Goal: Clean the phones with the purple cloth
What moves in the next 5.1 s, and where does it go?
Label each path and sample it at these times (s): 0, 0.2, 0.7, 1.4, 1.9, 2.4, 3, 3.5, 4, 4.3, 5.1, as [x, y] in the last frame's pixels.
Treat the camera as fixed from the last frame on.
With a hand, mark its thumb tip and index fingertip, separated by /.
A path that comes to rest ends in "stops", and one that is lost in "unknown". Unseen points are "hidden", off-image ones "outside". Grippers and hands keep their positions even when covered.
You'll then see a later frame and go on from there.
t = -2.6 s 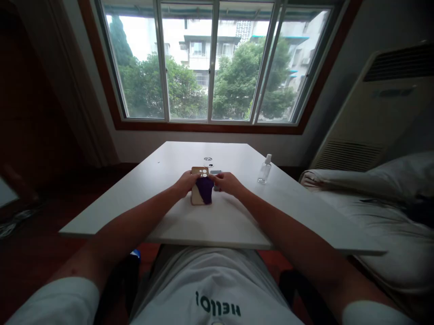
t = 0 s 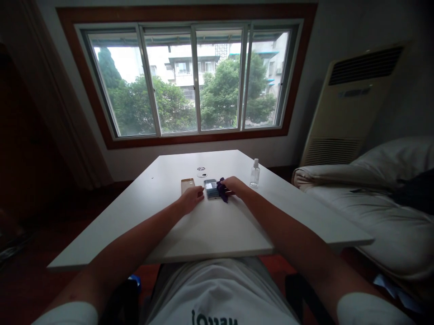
purple cloth: [222, 190] [219, 191] [216, 194] [206, 196] [212, 168] [203, 183] [208, 176] [215, 177] [222, 175] [222, 172] [221, 171]
white smartphone with black screen: [212, 189] [210, 188] [210, 184] [198, 182] [204, 189] [205, 194] [207, 194] [209, 193] [213, 193] [214, 191] [213, 188]
left hand: [205, 188]/[206, 188] [206, 190]/[206, 188] [208, 190]/[207, 188] [203, 181]/[208, 185] [207, 190]/[210, 188] [209, 190]/[211, 189] [213, 193]/[212, 194] [215, 202]/[216, 200] [214, 212]/[218, 200] [216, 209]/[218, 198] [220, 209]/[208, 191]
right hand: [219, 182]/[220, 184] [218, 183]/[219, 185] [212, 188]/[214, 189] [204, 184]/[204, 189] [210, 176]/[207, 170] [211, 178]/[211, 172] [205, 180]/[212, 167] [211, 178]/[214, 175] [218, 176]/[219, 176] [220, 171]/[218, 172] [218, 170]/[219, 171]

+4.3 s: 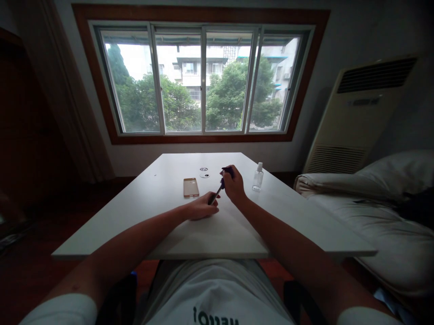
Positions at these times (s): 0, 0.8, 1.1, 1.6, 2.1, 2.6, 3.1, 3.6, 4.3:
purple cloth: [227, 173] [225, 173] [219, 174] [218, 178] [213, 191] [214, 191] [221, 178] [223, 177] [214, 191]
white smartphone with black screen: [217, 192] [216, 189] [213, 187] [212, 188] [210, 184] [211, 185] [213, 186] [213, 187] [211, 184]
left hand: [218, 210]/[221, 199] [222, 210]/[210, 191] [221, 204]/[207, 189] [220, 204]/[206, 190] [217, 201]/[204, 189] [216, 203]/[204, 188] [217, 204]/[206, 189] [218, 205]/[206, 189] [216, 202]/[205, 189]
right hand: [225, 172]/[223, 173] [222, 172]/[222, 173] [219, 173]/[216, 175] [219, 176]/[218, 174] [209, 191]/[209, 190] [211, 186]/[210, 185] [222, 174]/[220, 177] [220, 178]/[221, 173] [209, 191]/[208, 187]

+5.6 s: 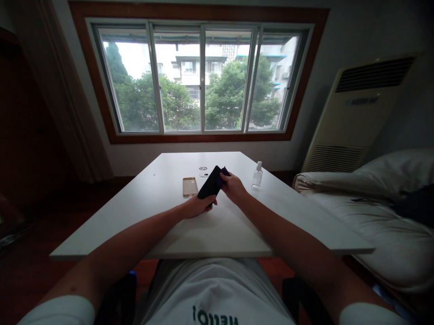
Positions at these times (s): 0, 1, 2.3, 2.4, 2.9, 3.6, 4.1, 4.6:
purple cloth: [224, 175] [223, 171] [218, 188] [214, 191] [204, 198] [216, 192] [202, 201] [210, 189]
white smartphone with black screen: [211, 184] [214, 188] [212, 193] [212, 194] [215, 192] [213, 195] [217, 190] [213, 189]
left hand: [216, 196]/[216, 205] [215, 206]/[214, 211] [217, 202]/[214, 211] [217, 201]/[215, 211] [216, 205]/[216, 213] [217, 204]/[216, 213] [213, 208]/[209, 213] [214, 199]/[214, 205]
right hand: [220, 174]/[220, 171] [223, 170]/[220, 163] [215, 176]/[218, 185] [212, 179]/[215, 187] [203, 190]/[210, 196] [214, 181]/[218, 190] [202, 193]/[205, 196] [213, 179]/[210, 177]

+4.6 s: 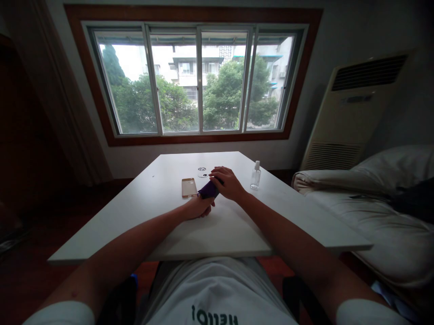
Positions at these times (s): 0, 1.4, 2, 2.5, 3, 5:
purple cloth: [209, 190] [211, 194] [204, 197] [212, 195] [206, 196] [203, 198]
right hand: [212, 179]/[208, 177] [209, 181]/[215, 188] [200, 190]/[208, 194] [209, 183]/[217, 190] [205, 188]/[212, 193] [202, 188]/[210, 194]

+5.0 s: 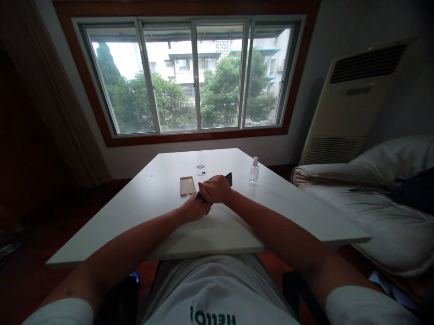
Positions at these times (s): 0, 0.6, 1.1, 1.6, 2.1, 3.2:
purple cloth: [200, 196] [223, 173] [227, 169] [222, 177] hidden [219, 171]
right hand: [199, 187]/[207, 192] [224, 164]/[230, 179] [231, 158]/[227, 174] [224, 167]/[224, 180] [199, 190]/[206, 196] [224, 163]/[225, 176]

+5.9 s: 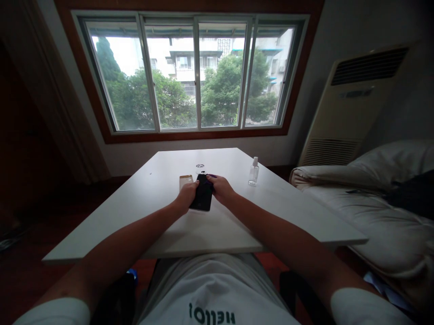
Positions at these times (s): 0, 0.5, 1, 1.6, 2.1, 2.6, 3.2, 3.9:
purple cloth: [209, 181] [205, 190] [200, 202] [200, 203] [203, 201] [212, 194] [218, 182] [211, 177]
white smartphone with black screen: [202, 194] [201, 191] [197, 188] [193, 185] [192, 184] [194, 191] [199, 193] [196, 186]
right hand: [205, 176]/[205, 176] [202, 180]/[202, 183] [192, 188]/[193, 195] [195, 192]/[192, 197] [197, 190]/[195, 195] [201, 186]/[206, 191] [209, 176]/[213, 182] [209, 176]/[207, 174]

